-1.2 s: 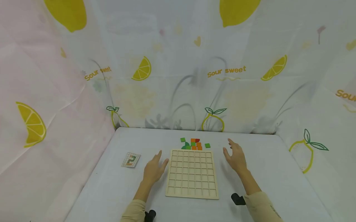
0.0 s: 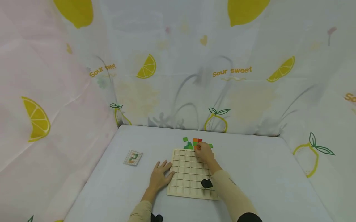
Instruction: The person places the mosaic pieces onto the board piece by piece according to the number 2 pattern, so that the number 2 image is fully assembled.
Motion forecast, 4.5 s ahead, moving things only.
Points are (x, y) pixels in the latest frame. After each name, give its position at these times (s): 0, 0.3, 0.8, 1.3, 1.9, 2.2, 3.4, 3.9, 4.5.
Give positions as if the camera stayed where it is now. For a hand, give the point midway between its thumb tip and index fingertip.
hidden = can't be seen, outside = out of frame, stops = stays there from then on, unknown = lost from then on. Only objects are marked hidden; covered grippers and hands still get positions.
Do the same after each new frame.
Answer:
dark green quarter-circle tile: (190, 144) (190, 144) (189, 143) (188, 142) (188, 142) (188, 142) (203, 158) stops
right hand: (193, 147) (188, 145) (185, 142) (186, 144) (184, 143) (186, 141) (201, 158) (199, 159) (197, 160)

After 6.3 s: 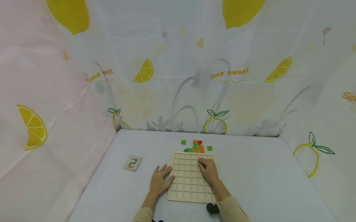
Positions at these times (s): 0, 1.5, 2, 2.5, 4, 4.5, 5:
light green square tile: (210, 148) (210, 148) (210, 148) (209, 147) (194, 163) stops
right hand: (195, 162) (197, 162) (206, 155) (207, 146) (191, 164) stops

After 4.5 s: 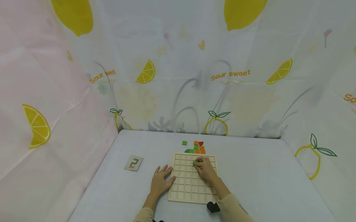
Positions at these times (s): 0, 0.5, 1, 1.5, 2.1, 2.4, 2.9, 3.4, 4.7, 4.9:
orange square tile: (203, 152) (203, 152) (203, 152) (203, 152) (203, 152) (202, 150) (205, 151) (210, 149) (189, 164) (188, 164)
right hand: (191, 164) (192, 163) (192, 163) (190, 163) (196, 155) (198, 150) (204, 152) (204, 150) (184, 167) (184, 167)

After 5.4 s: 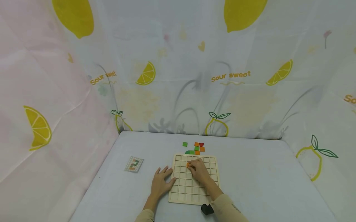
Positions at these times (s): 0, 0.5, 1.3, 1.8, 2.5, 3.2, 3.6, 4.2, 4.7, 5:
right hand: (185, 168) (185, 166) (195, 164) (197, 166) (190, 165) (184, 163) (183, 164) (191, 164) (195, 165) (197, 164)

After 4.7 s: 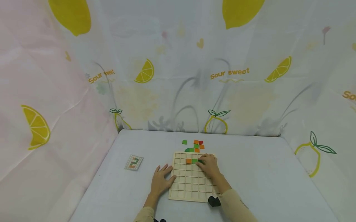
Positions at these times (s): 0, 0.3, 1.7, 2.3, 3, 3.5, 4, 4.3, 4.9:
light green square tile: (191, 150) (191, 150) (191, 149) (193, 148) (201, 147) (218, 155) (220, 157) (221, 157) (205, 165)
right hand: (194, 162) (196, 162) (186, 150) (188, 150) (200, 147) (216, 154) (218, 159) (218, 159) (202, 167)

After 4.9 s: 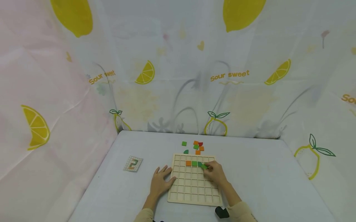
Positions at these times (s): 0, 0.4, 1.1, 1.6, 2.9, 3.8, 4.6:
right hand: (202, 168) (199, 169) (197, 171) (197, 171) (194, 171) (191, 161) (184, 153)

